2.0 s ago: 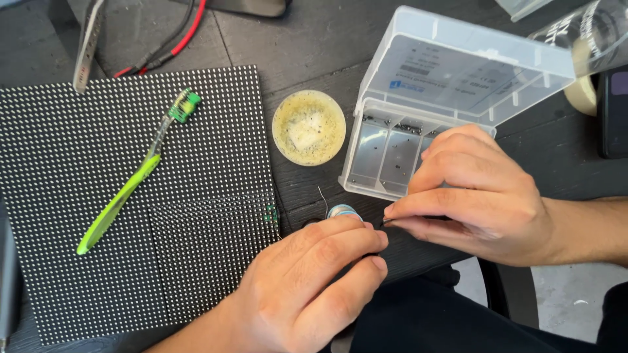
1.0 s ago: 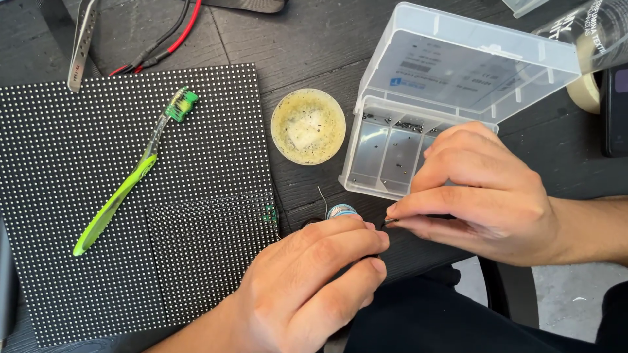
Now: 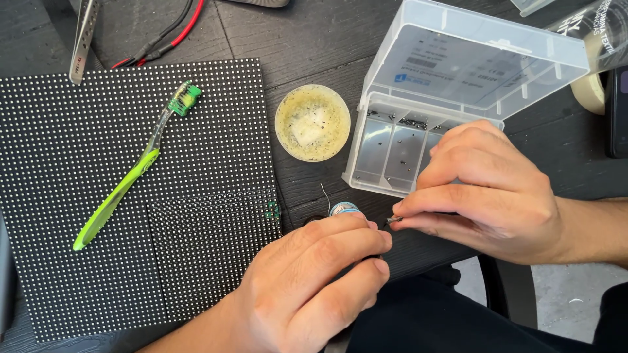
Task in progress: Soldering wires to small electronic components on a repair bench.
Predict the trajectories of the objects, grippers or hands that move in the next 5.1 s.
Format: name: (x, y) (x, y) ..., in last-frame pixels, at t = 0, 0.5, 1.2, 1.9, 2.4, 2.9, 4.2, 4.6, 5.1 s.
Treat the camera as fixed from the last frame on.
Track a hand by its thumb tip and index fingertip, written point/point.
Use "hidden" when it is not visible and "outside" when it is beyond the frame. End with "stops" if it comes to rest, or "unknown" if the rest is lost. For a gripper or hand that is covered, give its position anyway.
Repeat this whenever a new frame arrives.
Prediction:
black tweezers: (360, 280) (355, 281) (350, 277) (358, 280) (343, 283) (342, 287) (348, 287) (355, 272) (386, 237)
left hand: (379, 278)/(380, 264) (371, 278)/(375, 261) (374, 254)/(373, 256) (377, 279)/(380, 260) (370, 255)/(363, 261) (366, 258)/(367, 260) (367, 271)/(373, 262) (376, 281)/(373, 272) (386, 281)/(392, 285)
right hand: (398, 223)/(402, 207) (399, 224)/(399, 211) (402, 221)/(403, 213) (403, 220)/(403, 211) (400, 226)/(406, 211) (399, 227)/(405, 209) (403, 233)/(402, 214) (404, 229)/(404, 213) (407, 239)/(396, 226)

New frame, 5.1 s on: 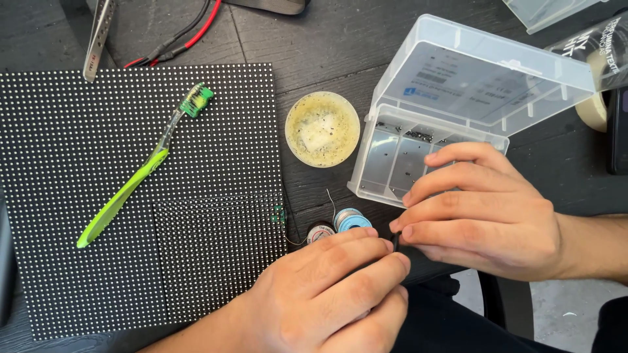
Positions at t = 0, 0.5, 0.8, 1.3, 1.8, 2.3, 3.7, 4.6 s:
black tweezers: (395, 245) (366, 287) (364, 286) (364, 283) (366, 285) (367, 282) (342, 257) (343, 272)
left hand: (397, 289)/(401, 293) (385, 295)/(381, 288) (385, 296)/(380, 288) (389, 298)/(383, 284) (390, 300)/(383, 286) (387, 300)/(385, 285) (378, 253)/(367, 247) (384, 256)/(369, 265)
right hand: (415, 248)/(404, 235) (406, 241)/(407, 226) (403, 243)/(406, 227) (400, 234)/(410, 227) (401, 242)/(409, 226) (405, 243)/(412, 226) (404, 238)/(415, 225) (415, 240)/(416, 231)

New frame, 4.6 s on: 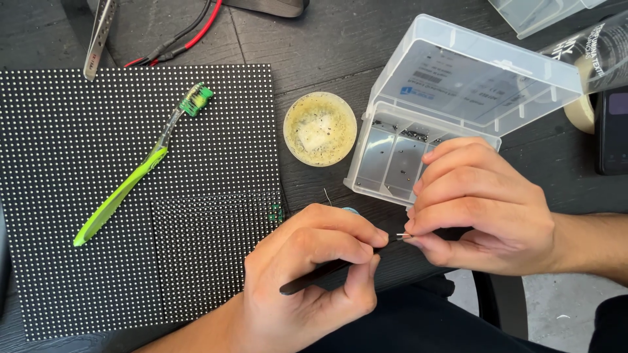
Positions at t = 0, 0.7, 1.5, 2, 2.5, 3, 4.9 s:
black tweezers: (339, 264) (337, 250) (335, 252) (343, 265) (343, 261) (338, 249) (344, 281)
left hand: (379, 248)/(366, 257) (372, 249)/(359, 246) (367, 249)/(358, 250) (382, 257)/(367, 255) (382, 254)/(367, 253) (373, 245)/(362, 243) (381, 257)/(372, 265)

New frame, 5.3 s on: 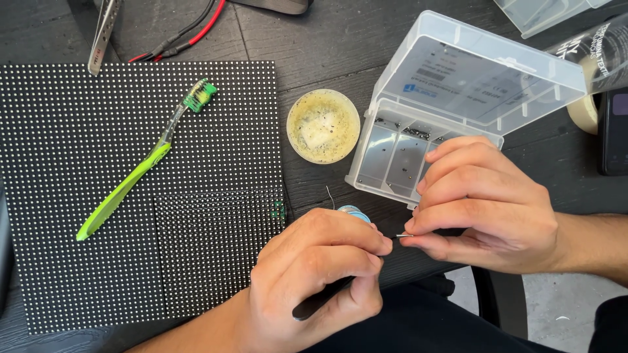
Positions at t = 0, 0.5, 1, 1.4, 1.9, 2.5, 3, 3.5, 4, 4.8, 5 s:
black tweezers: (346, 279) (347, 281) (345, 288) outside outside outside outside outside outside (328, 302) (330, 295)
tiny LED component: (410, 234) (410, 234) (413, 241) outside hidden hidden hidden hidden hidden hidden hidden
blue and yellow soldering iron: hidden hidden hidden hidden outside outside outside hidden hidden (439, 305) (434, 301)
left hand: (381, 251)/(374, 264) (381, 255)/(372, 263) (381, 264)/(371, 272) outside outside outside outside outside outside (345, 283)/(340, 279) (347, 275)/(342, 268)
right hand: (403, 240)/(413, 226) (404, 241)/(413, 224) (406, 259)/(421, 220) (431, 271)/(467, 271) (449, 155)/(450, 149) unknown

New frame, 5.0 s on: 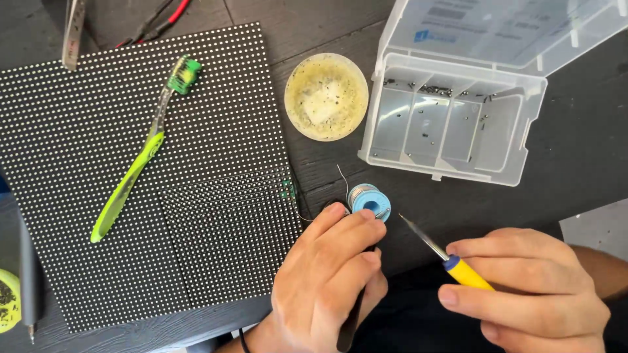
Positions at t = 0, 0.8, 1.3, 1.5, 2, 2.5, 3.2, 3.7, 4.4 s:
black tweezers: (360, 289) (360, 274) stops
blue and yellow soldering iron: (477, 281) (461, 273) stops
left hand: (377, 265)/(370, 258) (367, 250)/(368, 254) stops
right hand: (487, 311)/(494, 320) (465, 305)/(443, 283) (462, 304)/(441, 282) (461, 302)/(438, 281) (463, 305)/(437, 281) (463, 305)/(442, 283) (462, 302)/(439, 282) (462, 299)/(441, 283) (467, 307)/(438, 284)

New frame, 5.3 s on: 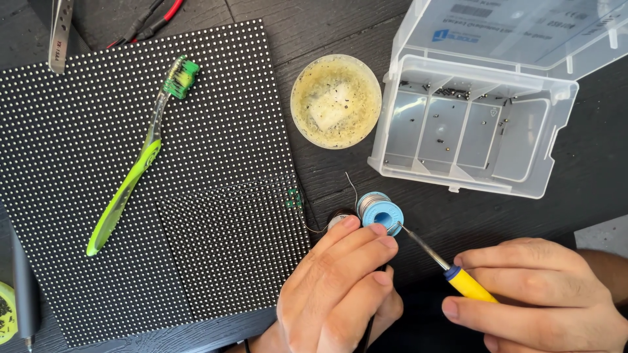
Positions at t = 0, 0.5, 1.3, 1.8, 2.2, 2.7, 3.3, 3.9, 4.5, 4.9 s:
black tweezers: (374, 302) (374, 303) (374, 304) (375, 303) (375, 304) (376, 303) (376, 304) (377, 303) outside outside
tiny LED component: (400, 224) (402, 222) (402, 223) (402, 224) (403, 225) (403, 224) (403, 225) (404, 224) (453, 323) outside
blue and yellow soldering iron: (477, 291) (480, 289) (478, 289) (478, 289) (479, 290) (479, 290) (480, 290) (481, 292) (540, 272) (534, 284)
left hand: (383, 274)/(381, 281) (385, 272)/(378, 279) (386, 274)/(378, 279) (386, 276)/(378, 281) (384, 273)/(381, 281) (385, 275)/(381, 279) (385, 274)/(383, 280) (386, 275)/(382, 280) outside outside
right hand: (488, 336)/(453, 305) (488, 331)/(455, 303) (484, 328)/(457, 303) (485, 326)/(459, 303) (487, 329)/(473, 316) (486, 328)/(457, 303) (488, 328)/(462, 304) (493, 335)/(461, 306) (515, 341)/(499, 314) outside/(464, 324)

